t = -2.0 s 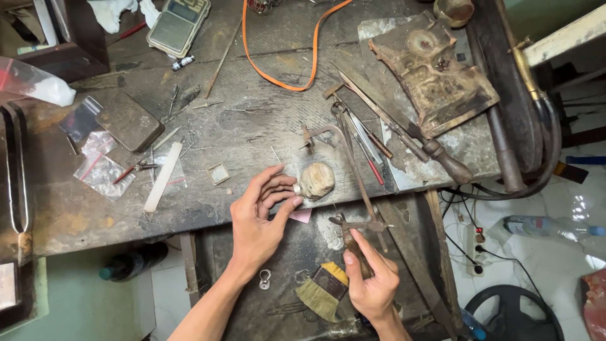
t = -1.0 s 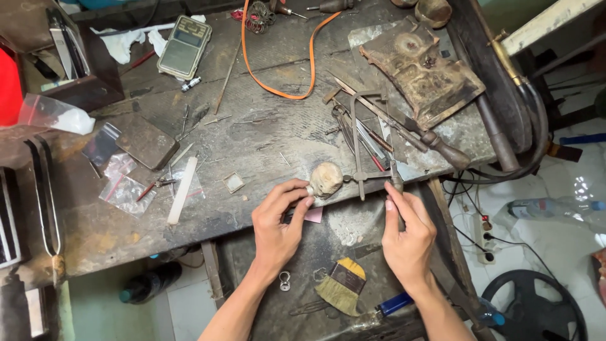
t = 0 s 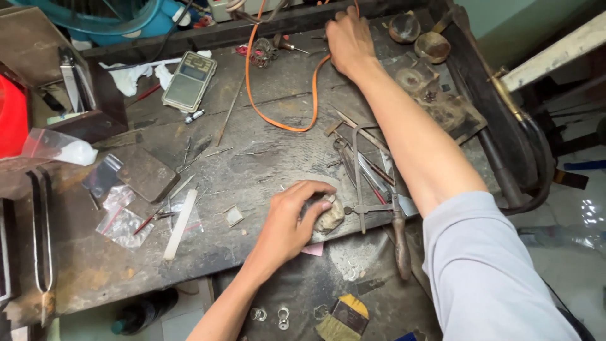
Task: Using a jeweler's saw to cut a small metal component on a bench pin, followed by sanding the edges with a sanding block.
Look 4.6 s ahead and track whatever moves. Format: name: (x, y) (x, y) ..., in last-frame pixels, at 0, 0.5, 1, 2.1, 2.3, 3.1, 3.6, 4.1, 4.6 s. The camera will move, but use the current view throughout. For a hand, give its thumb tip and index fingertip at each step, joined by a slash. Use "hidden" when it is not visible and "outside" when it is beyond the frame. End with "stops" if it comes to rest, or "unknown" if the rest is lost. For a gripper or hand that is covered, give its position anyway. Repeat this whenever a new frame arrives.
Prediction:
awl with bulbous dark handle: (329, 35) (393, 169) (370, 225) (364, 215) (364, 215) (363, 215) (360, 212) (351, 205) hidden
right hand: (340, 42)/(333, 34) (397, 178)/(380, 152) (357, 223)/(344, 207) (354, 209)/(339, 202) (354, 210)/(340, 203) (352, 210)/(339, 205) (350, 207)/(350, 213) (347, 208)/(355, 213) (357, 211)/(353, 199)

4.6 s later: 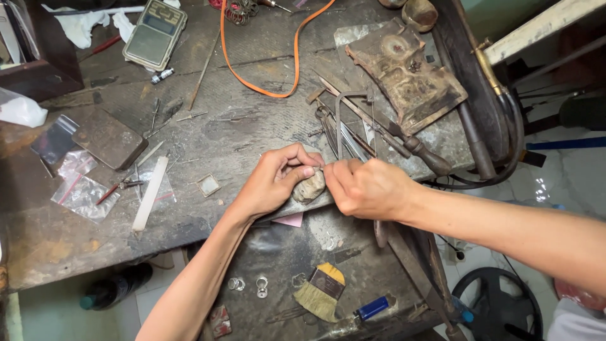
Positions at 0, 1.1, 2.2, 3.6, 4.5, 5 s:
flat brush with yellow handle: (321, 290) (321, 290) (321, 290) (327, 301) (342, 259) (306, 189)
awl with bulbous dark handle: hidden (340, 170) (185, 146) stops
left hand: (312, 168)/(317, 162) (314, 168)/(319, 163) (317, 169)/(318, 166) (291, 269)/(293, 277) (315, 295)/(302, 244) (234, 175)/(241, 166)
right hand: (339, 181)/(335, 168) (327, 171)/(329, 179) (316, 108)/(302, 85) (327, 316)/(340, 295) (342, 265)/(344, 254) (309, 183)/(295, 181)

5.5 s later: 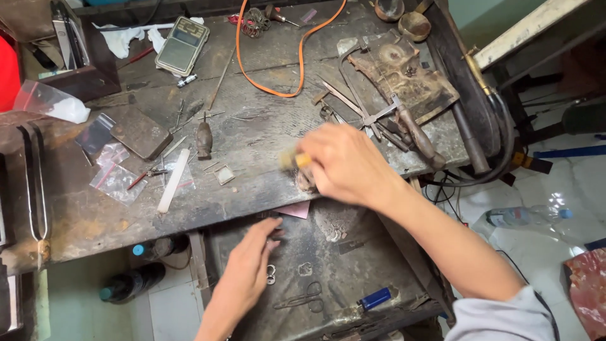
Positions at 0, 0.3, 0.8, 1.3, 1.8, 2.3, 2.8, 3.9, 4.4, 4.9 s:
small silver ring piece: hidden (275, 260) (256, 257) stops
flat brush with yellow handle: (295, 160) (287, 133) (262, 155) (278, 200) (338, 195) (357, 173) (333, 145) (347, 197) (284, 171) (264, 178)
left hand: (270, 246)/(280, 222) (279, 265)/(279, 258) (263, 262)/(261, 251) (266, 263)/(258, 252) (266, 256)/(259, 245) (264, 259)/(253, 247) (268, 260)/(259, 247) stops
right hand: (313, 158)/(309, 160) (296, 149)/(288, 126) (295, 174)/(281, 172) (314, 212)/(275, 193) (353, 221)/(330, 198) (369, 192)/(335, 174) (356, 162)/(326, 156) (375, 215)/(352, 202) (307, 183)/(296, 159) (295, 195)/(277, 181)

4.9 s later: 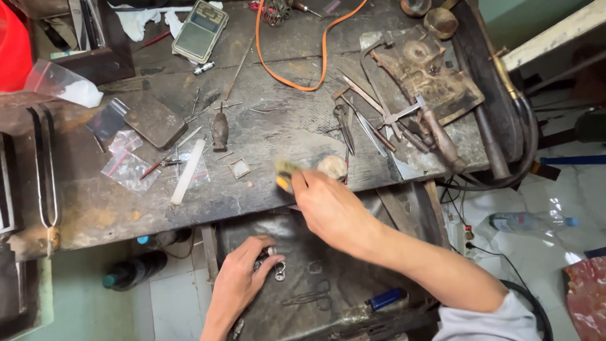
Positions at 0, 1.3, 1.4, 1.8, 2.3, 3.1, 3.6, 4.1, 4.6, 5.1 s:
small silver ring piece: (271, 251) hidden hidden (317, 282) (317, 268) (316, 268) (313, 267) (317, 269) (318, 269) (311, 264)
flat brush with yellow handle: (285, 175) (266, 157) (267, 172) (271, 218) (304, 217) (289, 156) (368, 182) (337, 203) (344, 204) (293, 175)
left hand: (282, 258)/(273, 246) (271, 249)/(287, 224) (289, 256)/(311, 240) (323, 270)/(327, 271) (324, 276)/(324, 261) (323, 274)/(321, 264) (320, 274)/(321, 259) (324, 277)/(325, 263) (325, 276)/(325, 263) (318, 271)/(314, 260)
right hand: (315, 194)/(296, 178) (297, 158)/(267, 153) (289, 166)/(269, 173) (293, 216)/(292, 212) (330, 218)/(318, 214) (311, 186)/(276, 154) (391, 192)/(355, 175) (360, 221)/(329, 213) (374, 225)/(338, 211) (303, 197)/(296, 197)

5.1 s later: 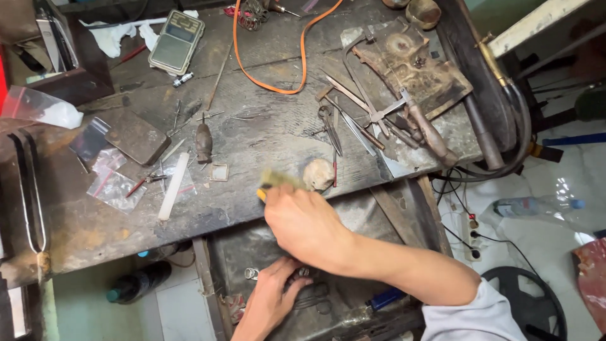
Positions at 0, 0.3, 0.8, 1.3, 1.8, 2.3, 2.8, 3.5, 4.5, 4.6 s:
flat brush with yellow handle: (276, 185) (291, 216) (321, 249) (327, 255) (295, 233) (325, 217) (338, 251) (394, 280) (389, 227) (401, 251)
blue lighter: (384, 298) (384, 298) (384, 298) (384, 298) (384, 298) (384, 298) (384, 298) (384, 298) (377, 309) (364, 310)
small dark scissors: (312, 299) (312, 299) (312, 299) (312, 299) (312, 299) (312, 299) (322, 298) hidden (304, 318) (304, 318)
left hand: (310, 279)/(307, 268) (301, 271)/(308, 259) (292, 258)/(291, 263) (281, 230)/(279, 223) (245, 246)/(250, 220) (281, 247)/(270, 247) (292, 305)/(316, 291) (359, 320)/(348, 315) (365, 317)/(357, 318) (349, 323)/(347, 310)
right hand: (288, 206)/(282, 206) (331, 235)/(299, 220) (331, 257)/(331, 249) (337, 259)/(332, 246) (298, 238)/(302, 230) (323, 219)/(327, 226) (364, 255)/(348, 247) (411, 280)/(394, 275) (404, 224)/(389, 221) (401, 251)/(410, 254)

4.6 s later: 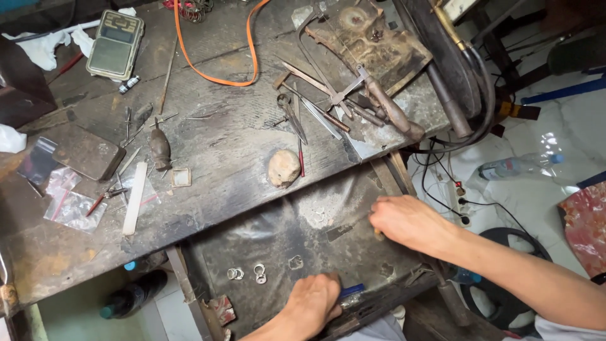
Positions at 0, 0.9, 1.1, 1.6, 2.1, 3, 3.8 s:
flat brush with yellow handle: (379, 230) (324, 202) (334, 181) (299, 199) (354, 179) (292, 229) (312, 231)
left hand: (335, 307)/(333, 295) (224, 231)/(210, 245) (235, 234)/(233, 235) (264, 241)/(265, 221) (272, 242)/(267, 234) (258, 236)/(260, 252) (298, 253)/(291, 224)
right hand: (378, 230)/(388, 231) (340, 210)/(334, 202) (360, 192)/(338, 181) (310, 200)/(296, 197) (357, 192)/(362, 172) (311, 238)/(289, 226) (322, 238)/(322, 224)

